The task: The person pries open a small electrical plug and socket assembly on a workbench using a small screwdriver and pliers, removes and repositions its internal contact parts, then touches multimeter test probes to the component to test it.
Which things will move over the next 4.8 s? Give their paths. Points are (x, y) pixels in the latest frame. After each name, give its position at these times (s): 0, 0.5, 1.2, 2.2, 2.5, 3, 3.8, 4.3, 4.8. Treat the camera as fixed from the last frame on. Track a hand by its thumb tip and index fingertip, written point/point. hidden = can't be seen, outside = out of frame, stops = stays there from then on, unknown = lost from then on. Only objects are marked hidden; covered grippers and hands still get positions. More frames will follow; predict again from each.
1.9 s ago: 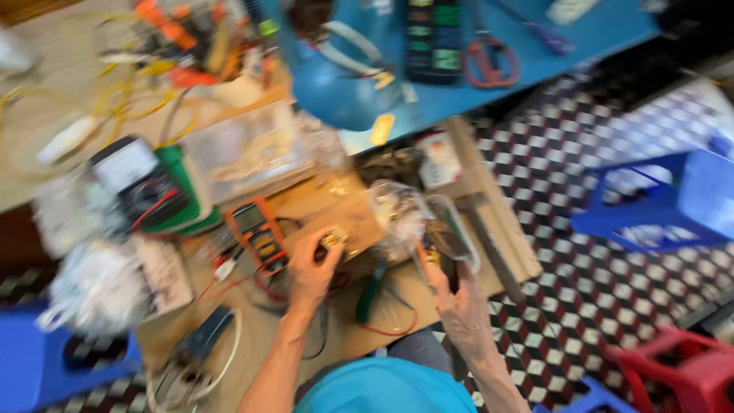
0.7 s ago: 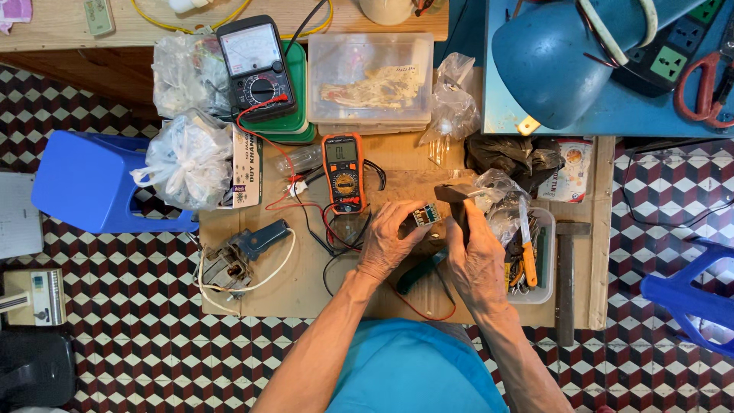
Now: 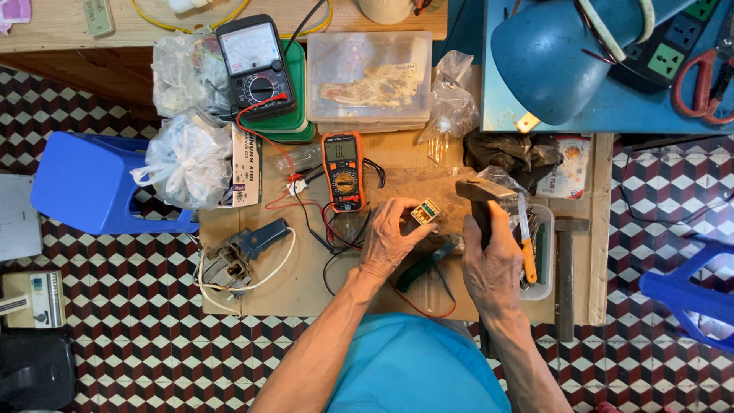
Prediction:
small yellow and green electrical component: (425, 211) (422, 212) (423, 212) (420, 214) (421, 214) (420, 216) (419, 215) (417, 214) (404, 221)
hammer with dark wooden handle: (482, 218) (471, 254) (463, 226) (463, 239) (461, 236) (452, 238) (461, 247) (455, 245) (521, 285)
left hand: (431, 227)/(418, 204) (419, 227)/(422, 198) (423, 227)/(419, 199) (422, 226)/(419, 204) (423, 227)/(419, 205) (421, 229)/(418, 206) (421, 226)/(416, 203) (420, 226)/(412, 202) (393, 221)/(403, 210)
right hand: (470, 224)/(481, 204) (458, 254)/(471, 233) (452, 230)/(459, 208) (451, 242)/(464, 220) (453, 240)/(462, 217) (449, 238)/(455, 222) (450, 247)/(460, 227) (447, 246)/(455, 221) (507, 280)/(527, 266)

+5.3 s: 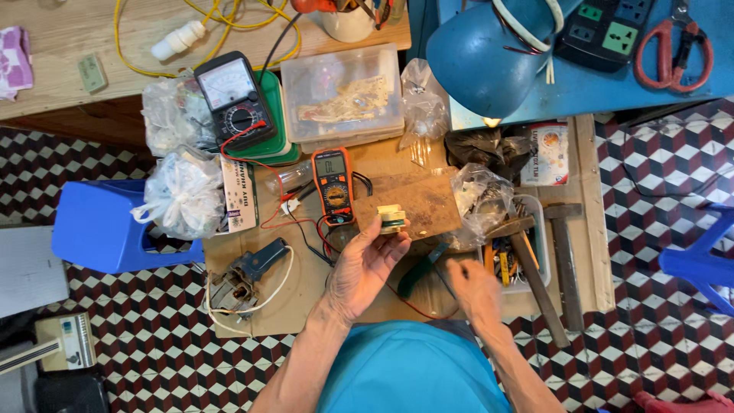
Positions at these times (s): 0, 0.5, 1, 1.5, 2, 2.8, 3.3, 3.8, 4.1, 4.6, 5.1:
small yellow and green electrical component: (391, 218) (398, 201) (415, 184) (416, 184) (417, 189) (418, 192) (415, 194) (413, 199) (415, 203) (409, 196) (416, 201)
green-handled utility knife: (419, 271) (440, 271) (503, 263) (470, 197) (474, 194) (477, 194) (478, 196) (476, 201) (478, 201) (473, 230) (466, 249)
left hand: (372, 221)/(393, 218) (379, 201)/(401, 199) (404, 191)/(407, 175) (406, 190)/(409, 177) (415, 204)/(408, 184) (421, 208)/(408, 185) (416, 205)/(407, 181) (403, 202)/(409, 192) (396, 200)/(416, 200) (411, 205)/(403, 185) (418, 220)/(409, 192)
right hand: (449, 255)/(456, 257) (421, 262)/(433, 278) (472, 265)/(469, 264) (436, 205)/(433, 187) (436, 203)/(433, 191) (440, 201)/(436, 191) (441, 202)/(437, 193) (442, 204)/(439, 192) (446, 202)/(439, 188) (477, 210)/(455, 199) (458, 228)/(452, 200)

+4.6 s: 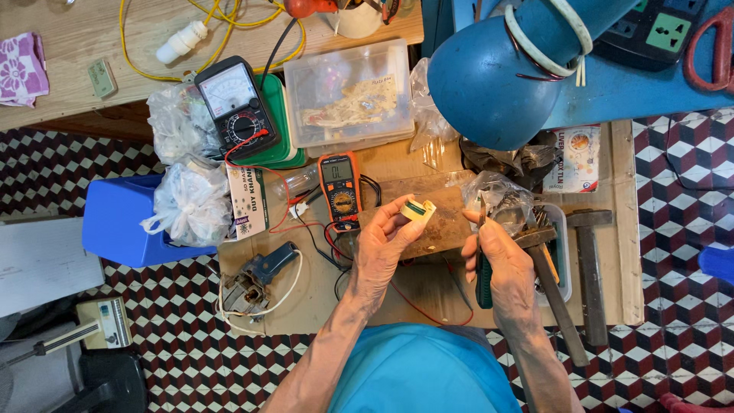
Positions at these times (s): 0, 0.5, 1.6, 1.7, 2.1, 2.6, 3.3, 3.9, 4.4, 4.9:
small yellow and green electrical component: (417, 211) (424, 217) (419, 218) (419, 218) (423, 224) stops
green-handled utility knife: (483, 259) (475, 279) (468, 281) (469, 281) (474, 281) (477, 280) (475, 282) (473, 282) (471, 283) (465, 292)
left hand: (418, 223)/(412, 197) (426, 238)/(418, 207) (420, 234)/(413, 206) (419, 232)/(413, 205) (409, 227)/(418, 208) (398, 220)/(424, 224) (392, 217)/(423, 228) (395, 220)/(420, 225) (414, 233)/(413, 207) (421, 247)/(414, 215)
right hand: (490, 229)/(468, 214) (469, 248)/(463, 216) (461, 249)/(454, 218) (464, 248)/(458, 218) (469, 246)/(463, 216) (472, 246)/(464, 219) (472, 247)/(463, 220) (467, 248)/(459, 222) (466, 251)/(455, 223) (455, 267)/(451, 226)

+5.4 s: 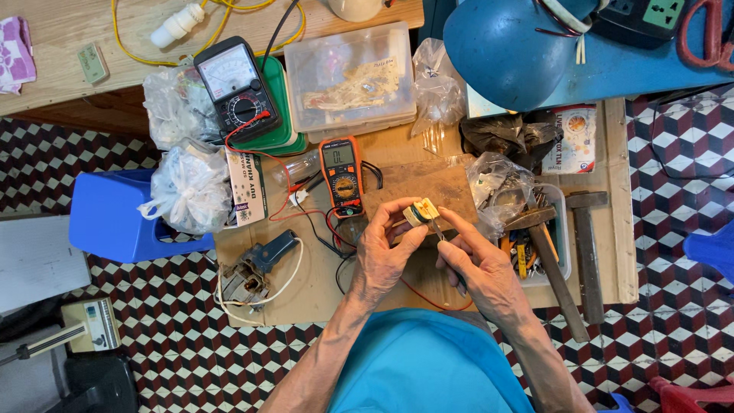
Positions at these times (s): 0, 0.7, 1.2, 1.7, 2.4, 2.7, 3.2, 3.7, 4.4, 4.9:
small yellow and green electrical component: (421, 212) (420, 218) (415, 222) (415, 222) (409, 209) (412, 205) (412, 205) (414, 205) (401, 216) (395, 214)
green-handled utility knife: (445, 244) (440, 265) (421, 246) (421, 241) (418, 225) (424, 222) (427, 222) (426, 221) (440, 249) (419, 250)
left hand: (424, 230)/(416, 202) (421, 230)/(414, 209) (413, 235)/(410, 212) (414, 233)/(410, 211) (409, 215)/(404, 198) (411, 212)/(407, 200) (413, 209)/(409, 201) (415, 210)/(410, 198) (412, 220)/(397, 207) (394, 206)/(385, 208)
right hand: (445, 248)/(441, 211) (434, 243)/(435, 214) (421, 249)/(423, 223) (414, 245)/(423, 222) (419, 231)/(416, 247) (422, 228)/(432, 221) (419, 226)/(426, 205) (425, 225)/(432, 230) (437, 254)/(442, 240) (413, 255)/(409, 275)

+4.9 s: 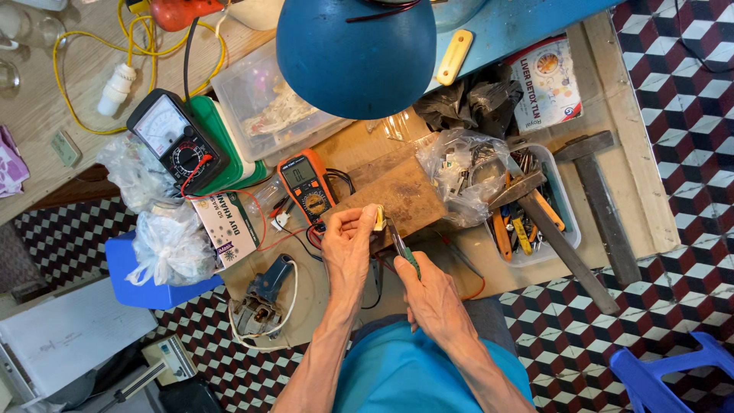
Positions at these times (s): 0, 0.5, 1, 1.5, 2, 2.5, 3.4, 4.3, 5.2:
small yellow and green electrical component: (376, 218) (373, 217) (372, 220) (377, 221) (377, 221) (379, 221) (373, 212) (390, 209) (393, 201)
green-handled utility knife: (406, 252) (409, 252) (406, 254) (406, 256) (404, 254) (408, 252) (407, 244) (402, 229) (406, 219)
left hand: (370, 211)/(366, 213) (371, 223)/(365, 216) (371, 228)/(365, 220) (376, 229)/(371, 221) (376, 231)/(371, 224) (380, 232)/(374, 223) (379, 222)/(368, 205) (372, 217)/(384, 196) (389, 201)/(381, 183)
right hand: (399, 260)/(403, 279) (401, 258)/(406, 273) (401, 261)/(406, 279) (401, 263)/(404, 282) (398, 260)/(390, 275) (405, 260)/(409, 279) (399, 251)/(402, 260) (404, 240)/(405, 204) (405, 228)/(414, 206)

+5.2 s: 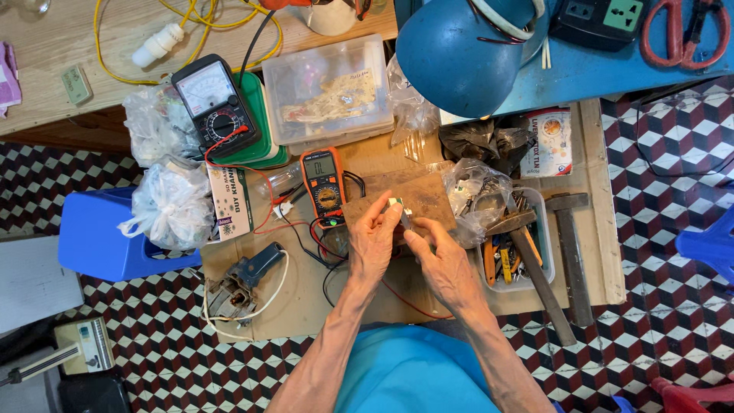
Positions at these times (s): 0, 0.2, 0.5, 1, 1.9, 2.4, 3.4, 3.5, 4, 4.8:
small yellow and green electrical component: (398, 210) (397, 211) (388, 221) (379, 222) stops
green-handled utility knife: (409, 227) (411, 230) (417, 269) (413, 284) (403, 265) (400, 265) (402, 262) (400, 262) (404, 258) (403, 244)
left hand: (397, 208)/(389, 193) (398, 212)/(389, 192) (399, 223)/(387, 209) (382, 225)/(371, 213) (384, 240)/(375, 222) (386, 237)/(378, 221) (379, 232)/(374, 221) (379, 232)/(374, 222) (384, 231)/(379, 221) (375, 233)/(371, 218)
right hand: (410, 234)/(418, 218) (414, 235)/(419, 227) (412, 243)/(407, 261) (405, 250)/(394, 261) (396, 264)/(400, 275) (393, 261)/(399, 268) (393, 259)/(396, 272) (394, 261)/(396, 271) (396, 254)/(400, 262) (403, 255)/(416, 257)

